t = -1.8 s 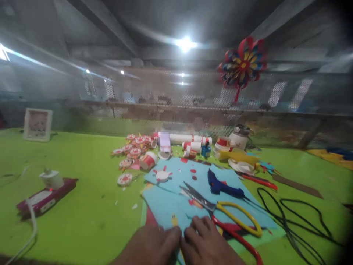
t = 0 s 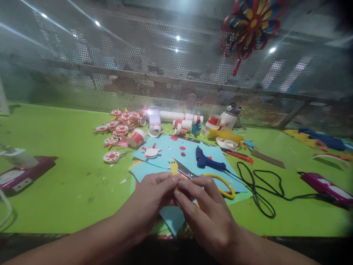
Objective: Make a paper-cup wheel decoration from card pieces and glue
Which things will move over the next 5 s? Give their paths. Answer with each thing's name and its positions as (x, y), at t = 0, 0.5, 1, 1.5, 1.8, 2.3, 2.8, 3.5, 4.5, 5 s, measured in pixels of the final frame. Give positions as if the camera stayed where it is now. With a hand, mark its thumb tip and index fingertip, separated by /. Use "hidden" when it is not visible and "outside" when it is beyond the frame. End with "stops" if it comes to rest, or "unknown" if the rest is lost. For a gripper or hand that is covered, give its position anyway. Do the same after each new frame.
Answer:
yellow card cutout: (174, 169) (176, 175) (174, 174) (172, 174) (165, 161) (160, 156) (167, 160) (151, 153) (147, 149) (144, 147)
scissors with red and yellow handles: (196, 179) (196, 179) (196, 179) (196, 179) (196, 179) (196, 179) (196, 179) (199, 188) (210, 189) (205, 205)
left hand: (183, 178)/(193, 186) (183, 167)/(188, 175) (179, 168)/(186, 179) (175, 167)/(181, 169) (170, 158)/(172, 158) (164, 154)/(167, 155) (169, 157)/(172, 158) (152, 149)/(155, 148) (147, 146)/(149, 145) (142, 145)/(146, 142)
right hand: (188, 207)/(176, 195) (195, 163)/(192, 168) (177, 166)/(180, 170) (183, 162)/(182, 169) (188, 160)/(187, 166) (192, 161)/(191, 166) (201, 167)/(198, 169) (205, 194)/(203, 183) (213, 190)/(209, 175) (210, 176)/(208, 180)

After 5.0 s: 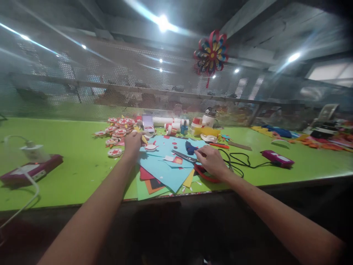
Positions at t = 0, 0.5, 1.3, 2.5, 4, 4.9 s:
yellow card cutout: (144, 139) (141, 139) (141, 139) (137, 136) (141, 140) (145, 142)
right hand: (196, 153)/(195, 157) (190, 158)/(191, 165) (192, 156)/(192, 162) (192, 157)/(191, 162) (172, 158)/(174, 162) (173, 154)/(171, 156)

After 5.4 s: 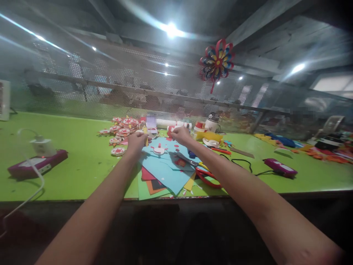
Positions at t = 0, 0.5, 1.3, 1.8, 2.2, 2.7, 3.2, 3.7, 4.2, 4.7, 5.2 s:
yellow card cutout: (146, 135) (148, 133) (153, 131) (147, 134) (149, 135) (158, 134) (157, 134) (157, 134) (159, 135) (155, 136) (146, 130)
red paper-cup piece with gold emblem: (180, 163) (180, 163) (180, 163) (185, 165) (177, 144) (165, 141) (167, 140) (165, 140) (166, 143) (162, 141) (153, 134)
red and white paper-cup scrap: (170, 132) (165, 144) stops
left hand: (149, 135)/(149, 136) (160, 147)/(160, 150) (155, 136)/(154, 137) (150, 140)/(148, 136) (157, 137)/(155, 138) (164, 138)/(158, 144) (164, 141)/(161, 142) (160, 138)/(159, 143) (166, 141)/(162, 145) (162, 138)/(161, 142) (155, 131)/(153, 137)
right hand: (173, 135)/(173, 139) (168, 133)/(170, 132) (188, 161)/(183, 162) (191, 166)/(187, 166) (176, 145)/(178, 147) (164, 142)/(167, 148) (165, 145)/(166, 149) (167, 145)/(169, 150) (167, 147)/(168, 154) (202, 166)/(201, 166) (208, 177)/(195, 162)

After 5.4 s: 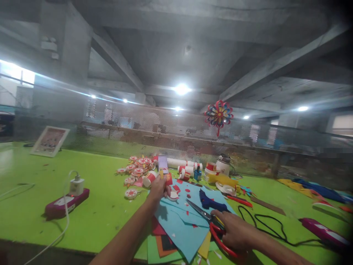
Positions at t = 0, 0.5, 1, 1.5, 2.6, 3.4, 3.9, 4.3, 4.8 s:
yellow card cutout: (162, 175) (165, 176) (170, 178) (173, 177) (186, 189) (181, 184) (166, 175) (172, 178) (172, 178)
scissors with red and yellow handles: (210, 219) (220, 211) (207, 219) (205, 214) (204, 193) (204, 186) (199, 211) (195, 208) (193, 208)
red paper-cup piece with gold emblem: (168, 180) (172, 179) (177, 179) (180, 181) (192, 203) (189, 190) (173, 174) (179, 179) (180, 178)
left hand: (168, 175)/(166, 181) (173, 177)/(170, 181) (178, 179)/(174, 183) (180, 180)/(178, 182) (189, 193)/(184, 206) (186, 188)/(185, 196) (172, 175)/(169, 183) (178, 179)/(176, 184) (178, 179)/(176, 184)
right hand: (225, 237)/(211, 215) (224, 228)/(215, 212) (199, 224)/(202, 221) (202, 218)/(203, 218) (195, 198)/(198, 191) (195, 186)/(199, 182) (200, 217)/(203, 224) (193, 211)/(195, 218) (192, 212)/(193, 218)

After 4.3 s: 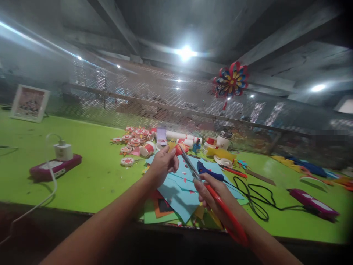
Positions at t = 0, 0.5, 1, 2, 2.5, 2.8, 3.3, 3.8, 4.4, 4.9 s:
yellow card cutout: (172, 147) (172, 148) (172, 149) (173, 149) (172, 149) (173, 151) (179, 155) (183, 161) (185, 163) (185, 164)
scissors with red and yellow handles: (201, 181) (200, 181) (199, 182) (200, 182) (201, 184) (203, 180) (218, 187) (225, 200) (229, 205) (230, 206)
red paper-cup piece with gold emblem: (180, 149) (182, 148) (182, 149) (182, 150) (181, 152) (179, 154) (184, 159) (187, 165) (188, 169) (189, 171)
left hand: (179, 149)/(175, 154) (179, 149)/(175, 154) (180, 149)/(175, 155) (180, 151)/(176, 156) (180, 151)/(176, 157) (181, 152)/(178, 156) (187, 158)/(183, 165) (192, 169)/(185, 172) (191, 173)/(188, 175) (191, 174)/(190, 177)
right hand: (194, 182)/(195, 188) (193, 182)/(192, 187) (193, 181)/(193, 188) (195, 183)/(194, 192) (192, 185)/(193, 195) (194, 182)/(200, 193) (217, 200)/(210, 192) (226, 211)/(216, 202) (225, 215)/(218, 212) (225, 214)/(218, 215)

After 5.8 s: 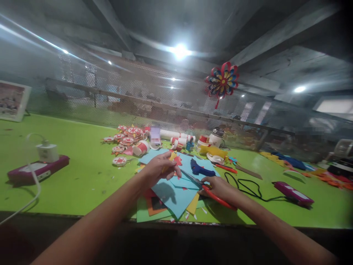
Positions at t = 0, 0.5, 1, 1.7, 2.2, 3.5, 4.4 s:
yellow card cutout: (173, 156) (170, 154) (160, 147) (157, 153) (162, 154) (164, 156) (164, 156)
blue hot glue gun: (201, 170) (201, 170) (199, 169) (209, 150) (195, 160) (197, 163) (196, 163)
red paper-cup piece with gold emblem: (178, 160) (176, 161) (174, 175) stops
small red paper snippet: hidden hidden (164, 152) (165, 156) (169, 158) (171, 159) (171, 159)
left hand: (178, 163)/(174, 160) (176, 157)/(169, 159) (166, 149)/(164, 152) (165, 154)/(163, 157) (169, 157)/(166, 162) (172, 158)/(167, 165) (172, 158)/(166, 165)
right hand: (198, 191)/(201, 185) (197, 191)/(197, 182) (204, 168)/(202, 165) (206, 155)/(207, 155) (192, 164)/(191, 169) (194, 167)/(193, 168) (193, 168)/(194, 169)

